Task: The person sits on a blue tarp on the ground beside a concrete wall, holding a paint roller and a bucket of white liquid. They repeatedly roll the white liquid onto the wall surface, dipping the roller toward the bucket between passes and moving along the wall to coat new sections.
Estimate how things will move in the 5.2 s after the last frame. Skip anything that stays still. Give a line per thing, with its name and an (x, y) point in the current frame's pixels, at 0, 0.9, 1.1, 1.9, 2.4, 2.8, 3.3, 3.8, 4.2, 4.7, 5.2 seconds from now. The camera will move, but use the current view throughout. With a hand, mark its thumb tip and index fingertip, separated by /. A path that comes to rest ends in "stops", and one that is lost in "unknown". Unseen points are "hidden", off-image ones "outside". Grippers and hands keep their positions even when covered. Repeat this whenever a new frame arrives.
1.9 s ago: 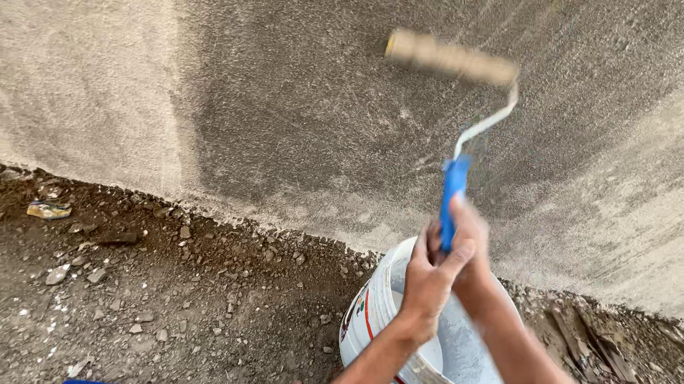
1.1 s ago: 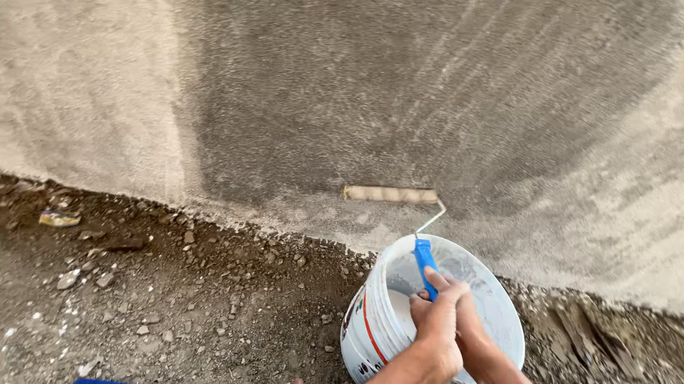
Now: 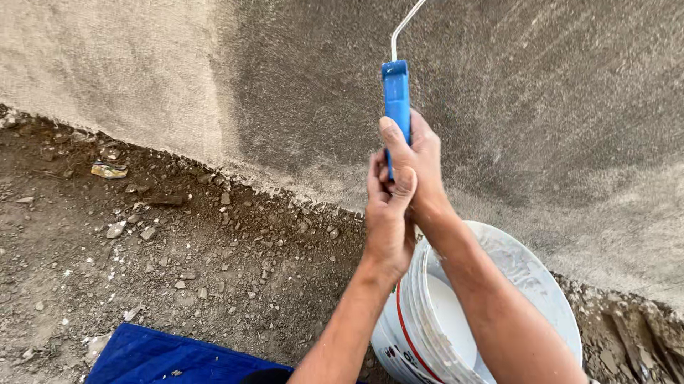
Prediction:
paint roller with blue handle: (394, 67) (512, 208) (587, 225) (580, 187) (477, 239) (448, 181) (422, 170) (430, 180) (346, 144) (330, 144) (455, 193)
left hand: (409, 175)/(387, 153) (579, 336)/(541, 293) (603, 375)/(576, 316) (562, 307)/(513, 260) (531, 297)/(507, 283) (465, 221)/(466, 229) (428, 191)/(440, 201) (437, 184)/(455, 202) (356, 152)/(381, 162) (340, 144)/(365, 154) (469, 192)/(486, 217)
right hand: (385, 123)/(388, 126) (512, 257)/(508, 268) (563, 273)/(556, 276) (579, 216)/(546, 230) (481, 273)/(469, 286) (443, 221)/(449, 235) (419, 216)/(425, 206) (442, 237)/(443, 199) (368, 194)/(368, 154) (359, 186)/(351, 146) (471, 248)/(477, 207)

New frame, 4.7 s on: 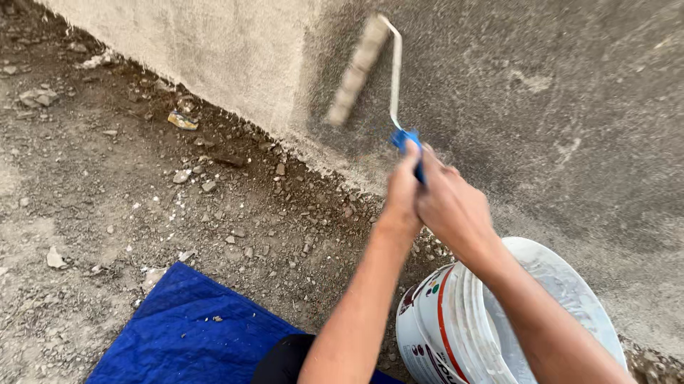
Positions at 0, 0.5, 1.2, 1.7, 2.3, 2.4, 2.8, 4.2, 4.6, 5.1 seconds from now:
paint roller with blue handle: (404, 135) (520, 208) (447, 143) (501, 193) (354, 151) (369, 155) (470, 191) (459, 196) (383, 165) (458, 189)
left hand: (411, 137)/(435, 152) (535, 210)/(548, 239) (457, 156)/(469, 174) (514, 192)/(532, 212) (359, 141)/(380, 153) (374, 147)/(396, 160) (479, 177)/(503, 201) (474, 183)/(495, 208) (395, 154)/(417, 174) (475, 176)/(496, 202)
right hand: (426, 181)/(425, 141) (528, 266)/(542, 226) (458, 206)/(471, 161) (515, 252)/(523, 209) (386, 179)/(381, 153) (400, 185)/(394, 162) (501, 243)/(498, 210) (488, 243)/(487, 209) (417, 200)/(411, 171) (488, 237)/(491, 206)

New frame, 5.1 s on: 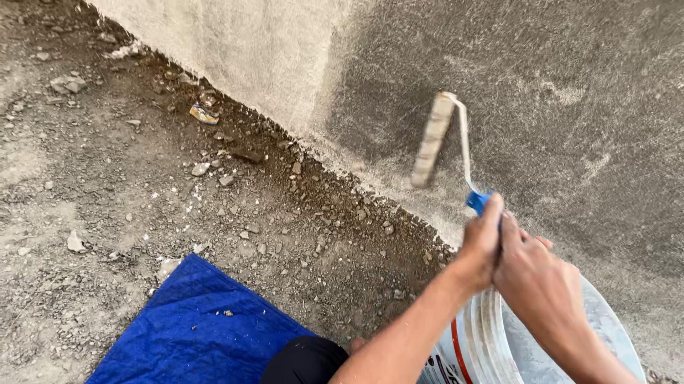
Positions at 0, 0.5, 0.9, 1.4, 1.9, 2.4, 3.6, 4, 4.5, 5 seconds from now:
paint roller with blue handle: (477, 198) (430, 175) (421, 169) (556, 206) (534, 202) (577, 234) (572, 260) (601, 243) (611, 236) (617, 218)
left hand: (495, 186)/(516, 214) (447, 164)/(468, 188) (435, 161)/(453, 182) (585, 233)/(556, 245) (563, 239)/(521, 237) (589, 281)/(550, 264) (588, 284)/(572, 302) (630, 292)/(608, 279) (631, 324)/(570, 254) (618, 282)/(586, 241)
right hand: (506, 249)/(510, 218) (459, 218)/(459, 188) (454, 212)/(452, 182) (533, 296)/(574, 251) (507, 279)/(522, 260) (521, 313)/(539, 282) (563, 318)/(564, 303) (584, 290)/(585, 262) (583, 292)/(610, 258) (575, 277)/(613, 233)

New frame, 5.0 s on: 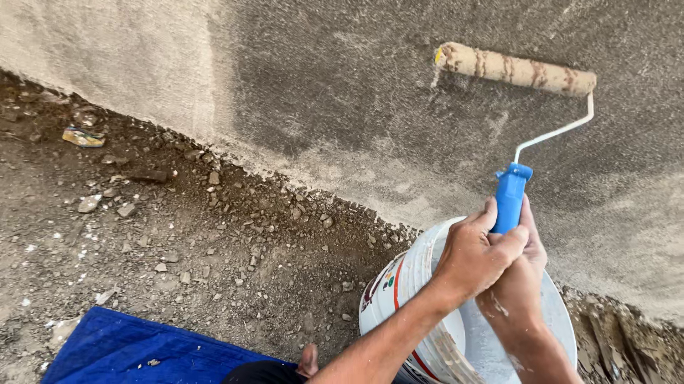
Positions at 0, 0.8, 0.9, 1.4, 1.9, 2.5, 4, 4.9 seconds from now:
paint roller with blue handle: (516, 171) (517, 151) (506, 170) (493, 213) (496, 201) (484, 143) (485, 223) (465, 211)
left hand: (524, 232)/(496, 197) (557, 246)/(492, 194) (544, 250)/(496, 219) (529, 274)/(505, 268) (509, 246)/(504, 253) (481, 194)/(486, 187) (546, 280)/(508, 269) (517, 243)/(491, 244)
right hand: (490, 235)/(516, 185) (486, 219)/(510, 161) (486, 229)/(503, 181) (494, 260)/(498, 230) (486, 255)/(502, 219) (455, 203)/(482, 162) (499, 265)/(488, 258) (481, 261)/(479, 229)

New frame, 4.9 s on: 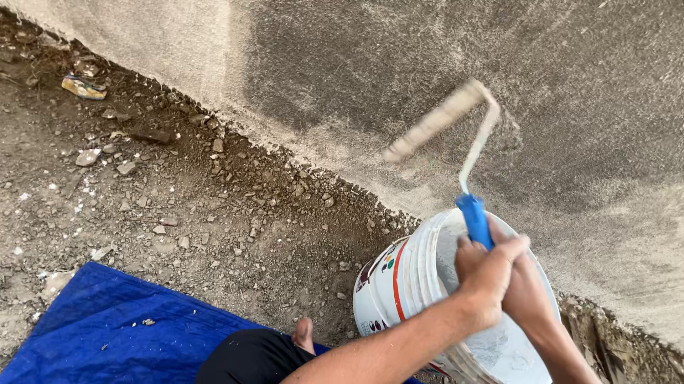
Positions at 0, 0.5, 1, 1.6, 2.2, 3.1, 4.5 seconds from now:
paint roller with blue handle: (469, 202) (331, 116) (375, 133) (331, 124) (442, 163) (380, 143) (529, 284)
left hand: (519, 236)/(491, 236) (349, 121)/(375, 131) (397, 132)/(421, 145) (354, 116)/(373, 127) (471, 161)/(487, 182) (407, 149)/(423, 166) (549, 354)/(523, 327)
right hand: (480, 252)/(481, 221) (368, 150)/(358, 118) (407, 167)/(397, 144) (368, 152)/(360, 129) (466, 206)/(468, 190) (416, 183)/(417, 171) (460, 351)/(499, 307)

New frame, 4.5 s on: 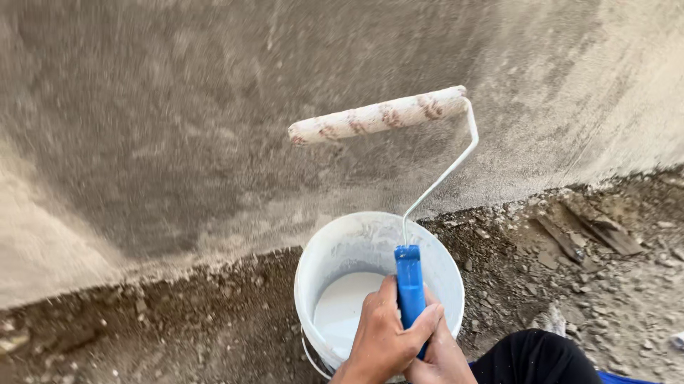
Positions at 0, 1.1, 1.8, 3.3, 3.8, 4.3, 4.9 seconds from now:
paint roller with blue handle: (407, 252) (429, 89) (408, 198) (409, 206) (442, 162) (432, 194) (433, 208)
left hand: (435, 309)/(413, 296) (447, 126)/(429, 133) (414, 216)/(409, 226) (415, 218)/(415, 233) (454, 182)/(443, 198) (445, 208)/(434, 219) (445, 222)/(438, 237)
right hand: (395, 346)/(411, 282) (431, 231)/(450, 193) (435, 254)/(424, 230) (439, 241)/(431, 222) (475, 220)/(465, 201) (460, 229)/(445, 221) (452, 239)/(442, 227)

